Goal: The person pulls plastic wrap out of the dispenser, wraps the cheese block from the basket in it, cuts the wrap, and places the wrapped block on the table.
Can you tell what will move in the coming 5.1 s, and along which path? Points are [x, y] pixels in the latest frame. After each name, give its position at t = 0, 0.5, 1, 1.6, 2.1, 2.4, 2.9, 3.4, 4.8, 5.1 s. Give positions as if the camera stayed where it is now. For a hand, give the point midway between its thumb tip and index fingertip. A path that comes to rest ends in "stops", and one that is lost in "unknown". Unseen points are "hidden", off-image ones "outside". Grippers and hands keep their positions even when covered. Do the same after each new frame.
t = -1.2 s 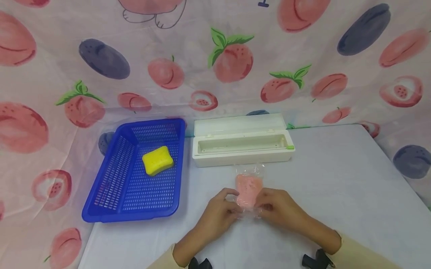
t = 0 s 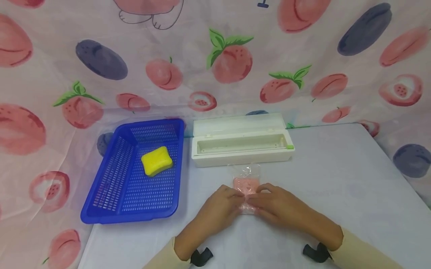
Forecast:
left hand: [244, 204] [244, 206] [244, 207] [244, 205] [245, 200] [243, 198] [244, 197] [244, 204] [246, 214] [245, 211]
right hand: [252, 204] [256, 204] [255, 204] [261, 199] [266, 197] [265, 197] [259, 216] [254, 223] [256, 211] [256, 206]

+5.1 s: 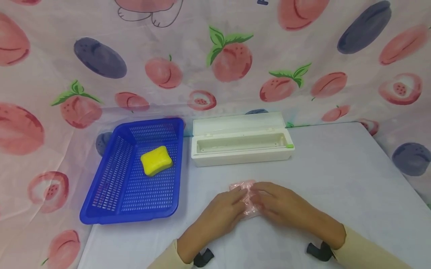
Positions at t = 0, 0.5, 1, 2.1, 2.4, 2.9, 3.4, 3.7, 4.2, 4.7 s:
pink block in plastic wrap: [246, 199] [247, 200] [247, 202] [251, 206] [253, 201] [271, 190] [311, 177] [322, 176] [321, 179] [319, 178]
left hand: [245, 210] [242, 216] [246, 210] [244, 196] [240, 190] [259, 184] [303, 179] [313, 182] [316, 186] [270, 178]
right hand: [256, 205] [257, 207] [255, 207] [258, 196] [261, 191] [281, 180] [322, 171] [334, 172] [332, 174] [315, 158]

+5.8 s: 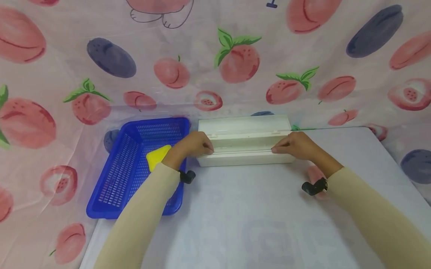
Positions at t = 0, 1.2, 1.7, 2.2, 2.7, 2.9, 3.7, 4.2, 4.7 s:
clear plastic wrap sheet: [243, 150] [243, 143] [245, 141] [244, 139] [245, 139] [244, 140] [249, 187] [249, 196] [248, 198]
left hand: [213, 152] [210, 142] [208, 138] [205, 133] [200, 130] [196, 131] [207, 233] [216, 245] [215, 247]
right hand: [273, 151] [279, 139] [284, 133] [288, 129] [293, 124] [299, 123] [303, 208] [282, 240] [287, 240]

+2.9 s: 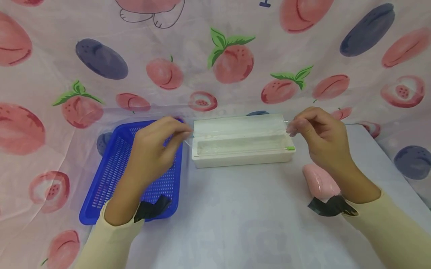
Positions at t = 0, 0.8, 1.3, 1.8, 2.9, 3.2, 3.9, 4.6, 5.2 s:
clear plastic wrap sheet: [240, 140] [242, 184] [245, 196] [243, 197] [243, 200] [244, 202] [246, 201] stops
left hand: [190, 133] [203, 236] [213, 247] [212, 249] [209, 233] [213, 226] unknown
right hand: [294, 124] [299, 208] [279, 240] [284, 240] [286, 222] [296, 200] [303, 185] [285, 149] [286, 148]

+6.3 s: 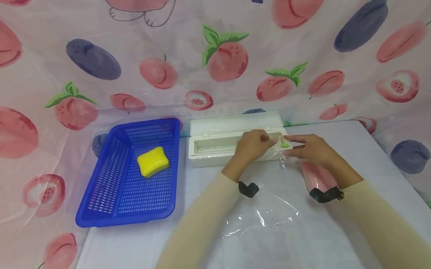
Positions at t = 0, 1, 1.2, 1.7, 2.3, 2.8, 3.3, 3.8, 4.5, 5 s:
yellow cheese block: [153, 161] [153, 161] [153, 161] [153, 162] [131, 145] [212, 167] [245, 192] stops
clear plastic wrap sheet: [249, 199] [249, 199] [249, 199] [249, 199] [249, 199] [249, 199] [249, 199] [249, 199] [238, 194] [237, 183]
left hand: [272, 141] [135, 146] [138, 151] [145, 159] [123, 141] [200, 157] [236, 182] [239, 185] [213, 230] [205, 199]
right hand: [283, 143] [276, 203] [279, 215] [280, 218] [281, 219] [281, 219] [280, 219] [280, 218] [290, 221] [285, 196]

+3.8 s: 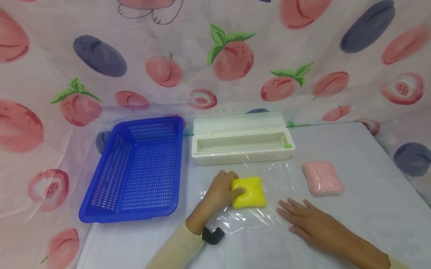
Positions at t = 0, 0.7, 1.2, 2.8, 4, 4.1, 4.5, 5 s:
yellow cheese block: [248, 192] [247, 190] [247, 190] [246, 193] [245, 167] [244, 167] [245, 167] [247, 163]
clear plastic wrap sheet: [245, 197] [247, 194] [246, 183] [245, 180] [244, 168] [244, 168] [245, 168] [246, 164]
left hand: [241, 184] [215, 229] [208, 198] unknown
right hand: [282, 218] [292, 221] [288, 196] [255, 203] [250, 164] [250, 163] [254, 163] [254, 160]

